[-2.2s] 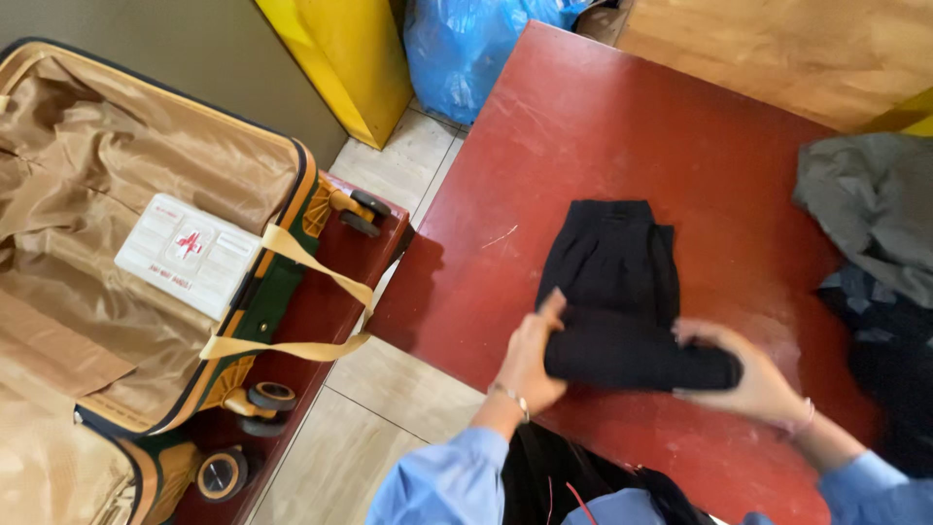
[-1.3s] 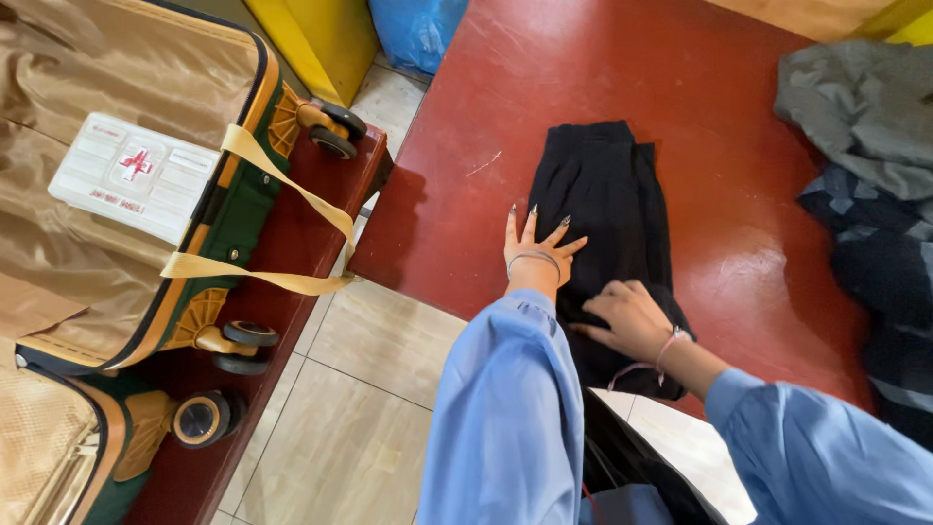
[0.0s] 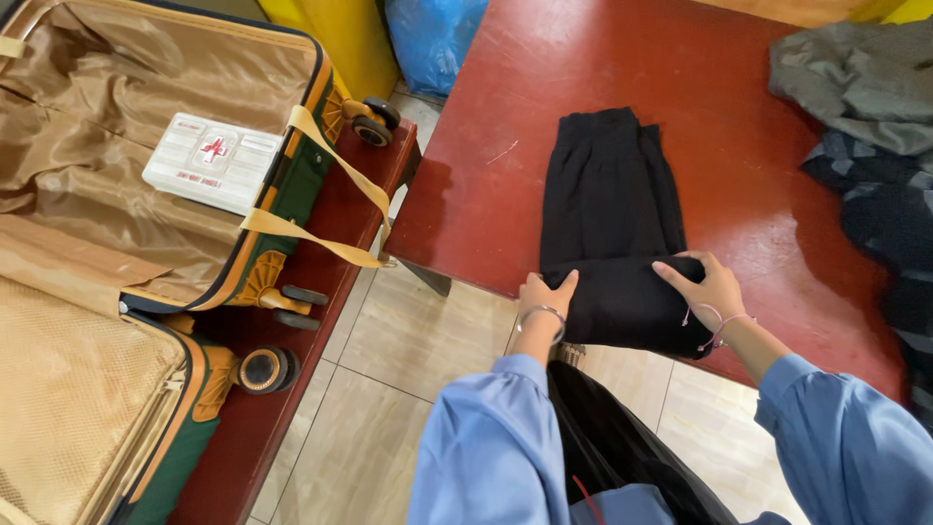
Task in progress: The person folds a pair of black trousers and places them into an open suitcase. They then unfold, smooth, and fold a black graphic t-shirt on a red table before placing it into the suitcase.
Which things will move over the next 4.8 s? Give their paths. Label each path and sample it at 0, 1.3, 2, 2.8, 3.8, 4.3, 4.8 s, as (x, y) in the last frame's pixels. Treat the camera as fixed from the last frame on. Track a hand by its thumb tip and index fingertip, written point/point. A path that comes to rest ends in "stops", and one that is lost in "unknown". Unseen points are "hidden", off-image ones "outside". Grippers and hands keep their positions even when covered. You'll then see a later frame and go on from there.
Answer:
black trousers: (618, 241) (624, 226) (623, 211) (617, 213) (605, 161) (560, 143) (402, 181)
left hand: (579, 273)/(539, 275) (552, 265)/(548, 257) (575, 258)/(548, 254) (543, 249)/(576, 192) (569, 150)/(539, 198) (514, 166)/(530, 175) (346, 231)/(364, 203)
right hand: (660, 271)/(684, 262) (709, 264)/(699, 250) (684, 239)/(684, 237) (702, 233)/(661, 208) (656, 146)/(643, 166) (626, 109)/(601, 117) (469, 98)/(458, 181)

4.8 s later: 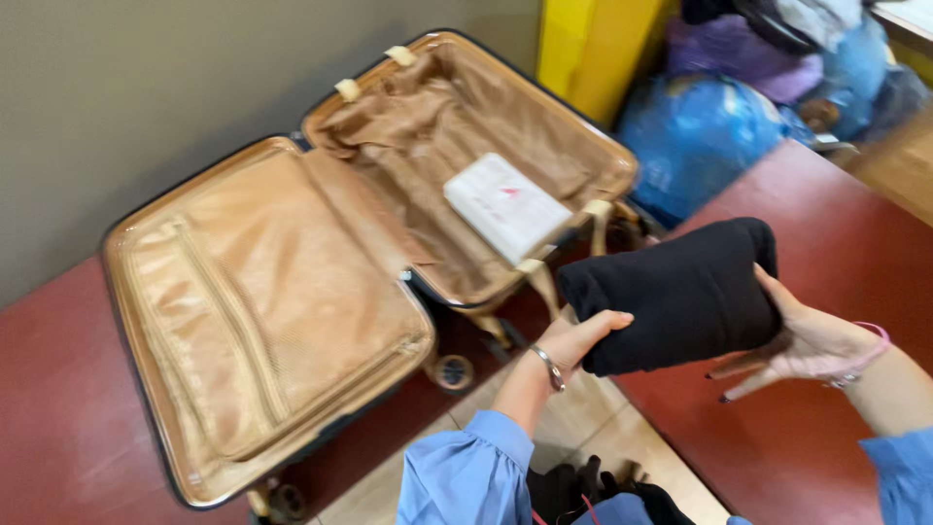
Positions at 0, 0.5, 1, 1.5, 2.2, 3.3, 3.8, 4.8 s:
black trousers: (671, 295) (465, 213) (306, 301) (296, 288) (416, 119) (378, 111) (369, 106) (389, 117)
left hand: (627, 315)/(633, 296) (401, 252)/(414, 224) (238, 317)/(271, 315) (224, 303)/(264, 300) (349, 119)/(366, 134) (343, 124)/(318, 128) (400, 118)/(365, 88) (384, 118)/(332, 109)
right hand: (763, 264)/(699, 312) (554, 182)/(549, 183) (368, 275)/(373, 255) (359, 254)/(363, 247) (471, 93)/(479, 119) (397, 119)/(387, 82) (394, 114)/(388, 76) (422, 96)/(422, 71)

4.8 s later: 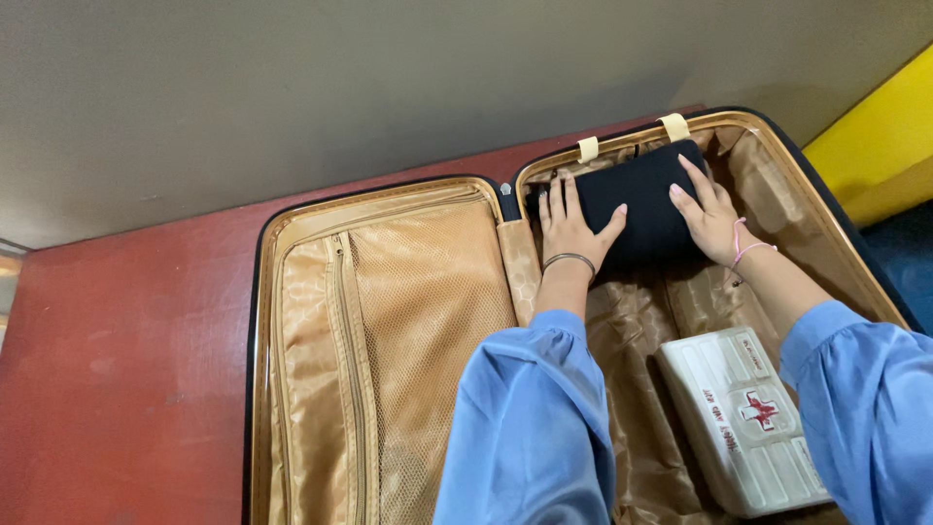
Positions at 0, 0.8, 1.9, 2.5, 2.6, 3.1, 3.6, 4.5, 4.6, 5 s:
black trousers: (627, 209) (622, 213) (612, 220) (622, 226) (618, 218) (643, 228) (643, 228) hidden hidden hidden
left hand: (623, 211)/(563, 173) (629, 214)/(574, 172) (599, 257)/(582, 201) (604, 266)/(588, 209) (603, 265)/(585, 204) (667, 257)/(690, 197) outside outside outside outside
right hand: (677, 196)/(688, 162) (647, 208)/(651, 168) (642, 203)/(649, 164) (649, 229)/(659, 176) (660, 246)/(676, 190) (792, 329)/(850, 274) outside outside outside outside

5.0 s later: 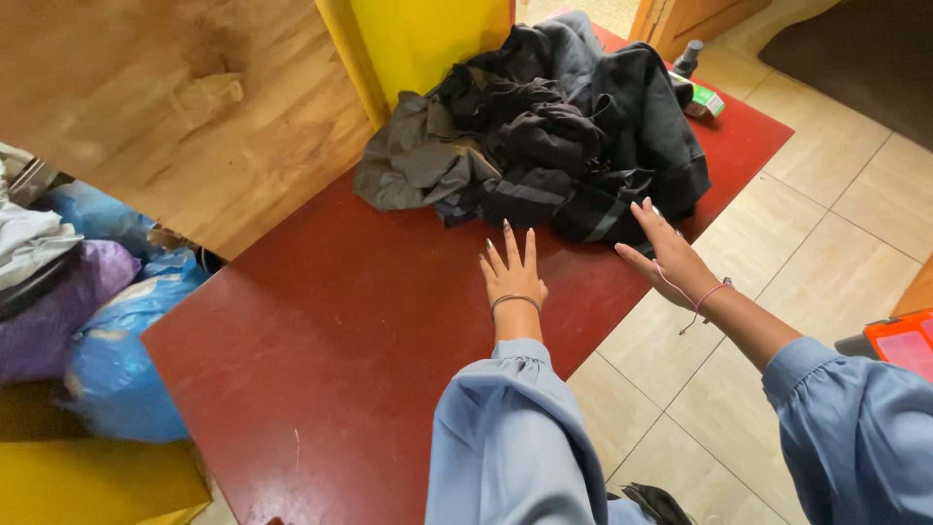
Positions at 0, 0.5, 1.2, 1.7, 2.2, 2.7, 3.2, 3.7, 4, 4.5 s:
black t-shirt with white motorcycle graphic: hidden hidden hidden hidden hidden hidden hidden outside outside (599, 105)
dark hoodie with orange print: (634, 117) (634, 117) (634, 117) (634, 117) (634, 117) (634, 117) (597, 137) (550, 120) (550, 179) (484, 151)
crumpled brownish-black garment: (542, 134) (542, 134) (542, 134) (542, 134) (540, 134) (541, 196) (433, 196) (353, 231) stops
black and grey plaid garment: (547, 204) (547, 204) (547, 204) (564, 207) (552, 251) (649, 227) stops
olive-grey garment: (415, 157) (415, 157) (415, 157) (415, 157) (415, 157) (415, 157) (415, 157) (414, 167) (408, 132) (408, 132)
left hand: (538, 282)/(529, 228) (547, 277)/(557, 225) (544, 232)/(558, 195) (530, 247)/(524, 211) (496, 271)/(497, 277) (520, 243)/(504, 236) (350, 193)/(337, 199) (459, 180)/(431, 181) (502, 193)/(485, 213) (366, 176)/(363, 177)
right hand: (619, 252)/(634, 205) (638, 252)/(658, 208) (628, 235)/(648, 191) (614, 174)/(624, 131) (561, 193)/(556, 178) (559, 182)/(543, 192) (591, 189)/(601, 167) (557, 146)/(538, 158) (567, 182)/(569, 193) (613, 173)/(619, 120)

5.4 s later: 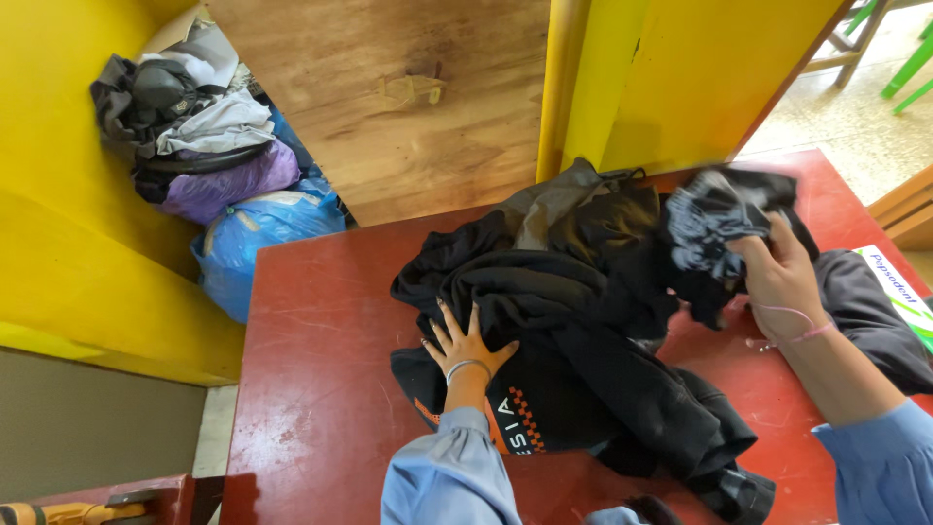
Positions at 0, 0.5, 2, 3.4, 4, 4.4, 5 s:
black t-shirt with white motorcycle graphic: (714, 241) (477, 410) (273, 413) (271, 373) (195, 456) (197, 373) (206, 271)
dark hoodie with orange print: (576, 365) (614, 391) (612, 322) (457, 393) stops
left hand: (519, 347)/(473, 299) (452, 356)/(439, 344) (347, 451)/(368, 413) (113, 312)/(147, 268) (230, 350)/(260, 327) (10, 232)/(43, 242) (62, 280)/(58, 269)
right hand: (743, 243)/(738, 229) (524, 456)/(518, 429) (591, 402)/(569, 324) (413, 184)/(418, 194) (322, 387)/(320, 333) (417, 345)/(432, 315) (480, 258)/(500, 221)

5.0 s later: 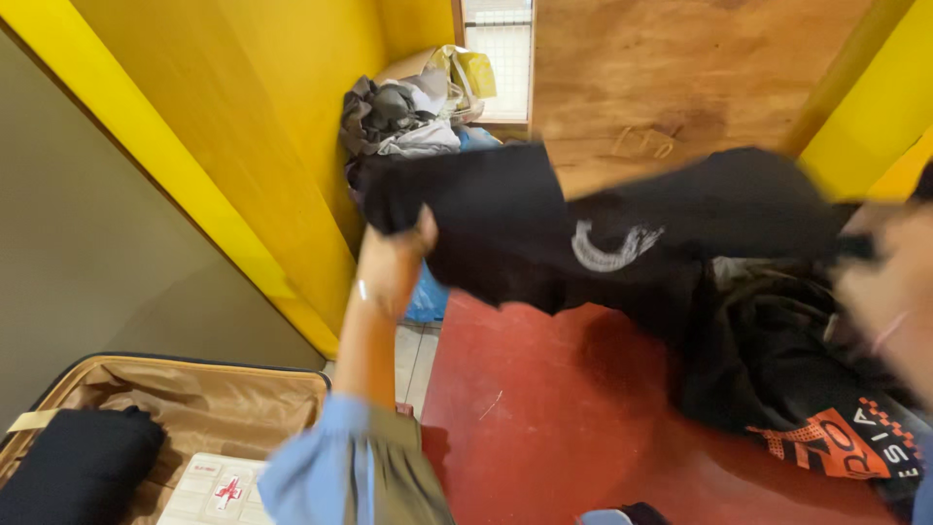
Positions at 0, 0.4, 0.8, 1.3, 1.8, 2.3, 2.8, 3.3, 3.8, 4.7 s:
black t-shirt with white motorcycle graphic: (612, 233) (622, 363) (615, 386) (620, 357) (639, 188) (658, 308) (657, 361) (628, 370) (612, 362) (611, 356)
left hand: (427, 221)/(419, 212) (484, 458)/(497, 452) outside/(510, 467) (496, 432)/(490, 408) (469, 117)/(456, 110) (419, 178)/(433, 170) (501, 258)/(494, 231) (457, 413)/(439, 387) (424, 346)/(401, 328) (487, 387)/(469, 357)
right hand: (792, 284)/(822, 256) (769, 461)/(752, 425) (731, 479)/(731, 458) (737, 460)/(723, 432) (899, 128)/(894, 114) (839, 179)/(841, 172) (725, 265)/(732, 232) (678, 413)/(676, 385) (609, 429)/(599, 395) (613, 423)/(603, 390)

